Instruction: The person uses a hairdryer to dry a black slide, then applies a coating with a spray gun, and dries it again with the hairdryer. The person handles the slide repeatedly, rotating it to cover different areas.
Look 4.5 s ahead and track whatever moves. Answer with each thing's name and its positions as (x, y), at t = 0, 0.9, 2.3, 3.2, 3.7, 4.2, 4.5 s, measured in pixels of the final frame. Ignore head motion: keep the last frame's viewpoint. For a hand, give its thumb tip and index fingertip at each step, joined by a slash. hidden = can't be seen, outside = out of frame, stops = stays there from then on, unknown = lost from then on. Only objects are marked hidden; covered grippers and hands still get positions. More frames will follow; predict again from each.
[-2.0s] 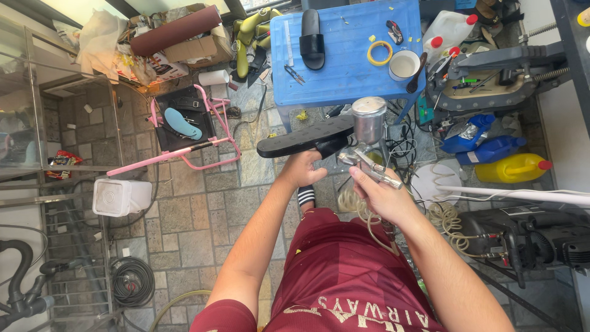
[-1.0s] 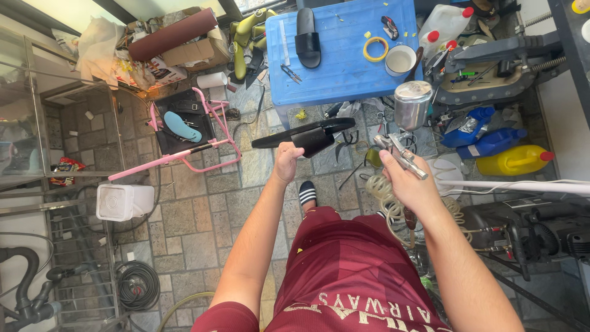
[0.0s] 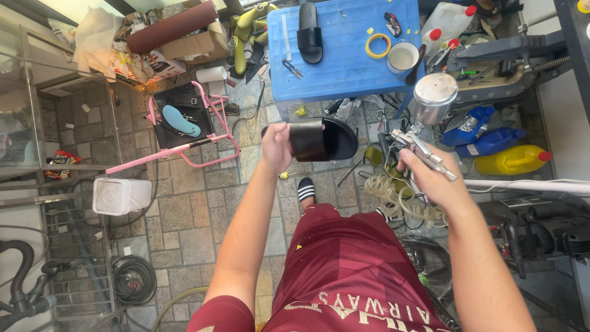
black slide sandal: (313, 140) (310, 134) (308, 130) (312, 132) stops
metal spray gun with cup: (422, 135) (383, 149) (375, 157) (380, 148) (374, 151) (402, 137) (380, 151)
left hand: (283, 124)/(313, 123) (282, 99)/(316, 113) (278, 105)/(307, 109) (274, 111)/(308, 112) (277, 114)/(307, 114) stops
right hand: (401, 155)/(400, 163) (377, 171)/(386, 174) (368, 176)/(374, 175) (370, 165)/(375, 169) (364, 170)/(367, 174) (383, 154)/(384, 161) (370, 170)/(375, 177)

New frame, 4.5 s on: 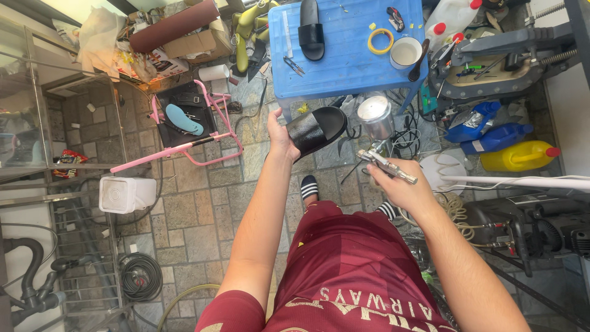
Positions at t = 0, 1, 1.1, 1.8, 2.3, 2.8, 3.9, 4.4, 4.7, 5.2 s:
black slide sandal: (313, 132) (348, 141) (354, 134) (357, 146) (335, 131) (331, 129) (328, 130) (327, 126) stops
metal spray gun with cup: (380, 148) (429, 134) (434, 131) (443, 111) (421, 121) (395, 136) (409, 128) (382, 145) (372, 153) (389, 141)
left hand: (278, 107)/(309, 113) (316, 128)/(342, 123) (325, 140)/(345, 126) (349, 156)/(375, 136) (325, 138)/(336, 125) (321, 137)/(328, 131) (318, 135)/(325, 131) (318, 130)/(320, 127) (320, 127)/(322, 125) (322, 127)/(322, 126)
right hand: (370, 167)/(375, 174) (373, 142)/(390, 144) (377, 141)/(396, 143) (392, 131)/(405, 129) (401, 138)/(409, 139) (381, 155)/(386, 152) (388, 145)/(391, 147) (368, 165)/(372, 169) (362, 177)/(371, 189) (371, 160)/(373, 160)

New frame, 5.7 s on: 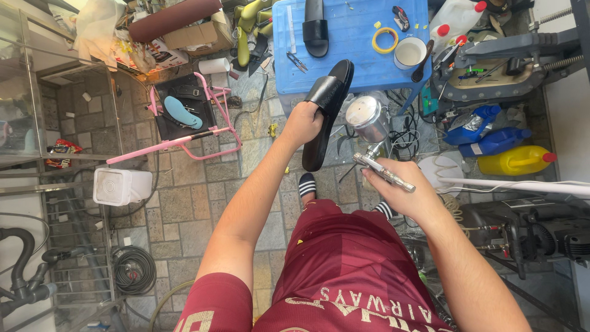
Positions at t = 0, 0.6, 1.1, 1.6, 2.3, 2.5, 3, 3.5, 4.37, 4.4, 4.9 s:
black slide sandal: (327, 111) (329, 111) (327, 108) (315, 107) (320, 117) (320, 116) (319, 114) (313, 103) (310, 100) stops
metal spray gun with cup: (374, 149) (377, 149) (376, 148) (369, 160) (374, 142) (369, 147) (368, 157) (382, 151) (395, 145) (393, 145) (384, 149)
left hand: (318, 113)/(324, 106) (320, 114)/(324, 109) (318, 109)/(321, 105) (309, 104)/(311, 96) (312, 114)/(314, 106) (312, 113)/(312, 105) (309, 106)/(312, 100) (308, 100)/(302, 93) (300, 97)/(296, 90) stops
right hand: (366, 174)/(370, 175) (367, 173)/(370, 174) (367, 169)/(375, 174) (363, 184)/(371, 190) (362, 164)/(370, 168) (361, 168)/(369, 171) (360, 180)/(368, 185) (363, 170)/(364, 183) (374, 159)/(377, 172) (373, 160)/(376, 172) (364, 169)/(364, 184)

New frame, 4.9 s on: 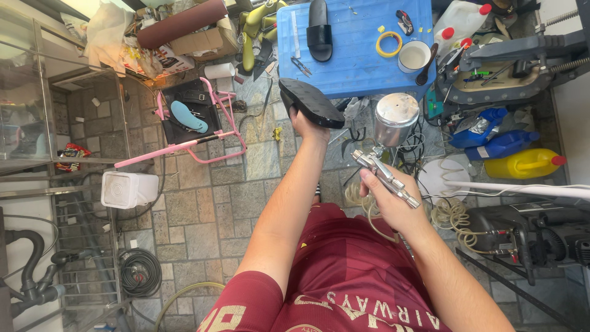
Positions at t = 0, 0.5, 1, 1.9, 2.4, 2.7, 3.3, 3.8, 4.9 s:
black slide sandal: (312, 102) (310, 103) (316, 102) (324, 105) (328, 107) (332, 115) (372, 135) (424, 120) (404, 136)
metal spray gun with cup: (386, 153) (403, 150) (390, 154) (407, 146) (400, 155) (422, 147) (560, 220) outside outside
left hand: (301, 100)/(298, 93) (301, 100)/(298, 93) (307, 100)/(303, 93) (319, 100)/(328, 93) (325, 104)/(332, 98) (332, 112)/(336, 107) (370, 131)/(379, 121) (405, 137)/(421, 131) (393, 142)/(396, 140)
right hand: (365, 173)/(366, 188) (380, 167)/(382, 183) (371, 174)/(373, 188) (382, 163)/(381, 172) (376, 178)/(379, 192) (396, 166)/(395, 176) (521, 215)/(513, 208) outside outside

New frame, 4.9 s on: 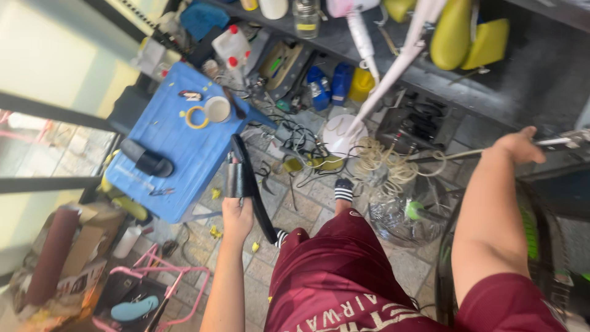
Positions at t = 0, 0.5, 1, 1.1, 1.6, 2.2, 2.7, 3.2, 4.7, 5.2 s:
black slide sandal: (249, 186) (222, 204) (212, 221) (215, 225) (221, 226) (226, 228) stops
pink and white hairdryer: (354, 14) (344, 41) (316, 82) (310, 90) (277, 135) (241, 169) (198, 228) (175, 263) (184, 267) (179, 294)
left hand: (246, 198)/(247, 194) (224, 222)/(225, 217) (214, 238)/(215, 228) (216, 241)/(217, 231) (219, 239)/(220, 225) (224, 243)/(226, 232) (226, 240)/(230, 233) stops
right hand: (536, 128)/(538, 149) (353, 80)/(357, 67) unknown

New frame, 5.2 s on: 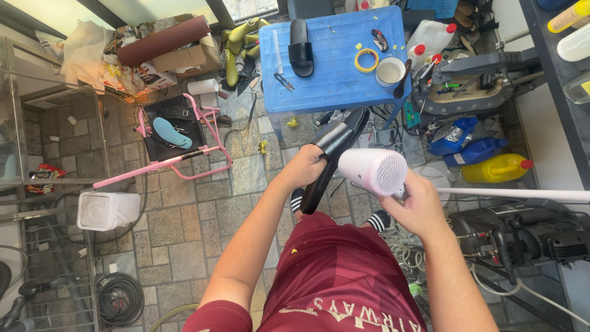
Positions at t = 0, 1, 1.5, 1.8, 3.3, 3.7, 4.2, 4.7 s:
black slide sandal: (335, 152) (339, 128) (339, 126) (340, 133) (331, 118) (328, 118) (315, 113) (313, 117)
pink and white hairdryer: (374, 172) (371, 171) (371, 169) (395, 152) (379, 179) (388, 181) (401, 169) (405, 163)
left hand: (326, 160)/(332, 158) (331, 138)/(332, 139) (331, 136)/(333, 137) (327, 141)/(336, 136) (327, 129)/(329, 122) (326, 127)/(327, 120) (317, 121)/(317, 117) (314, 122)/(315, 116)
right hand: (380, 196)/(385, 170) (381, 195)/(384, 165) (381, 191)/(384, 166) (397, 171)/(406, 144) (387, 201)/(388, 178) (395, 201)/(400, 180) (391, 191)/(393, 182) (390, 184)/(397, 174)

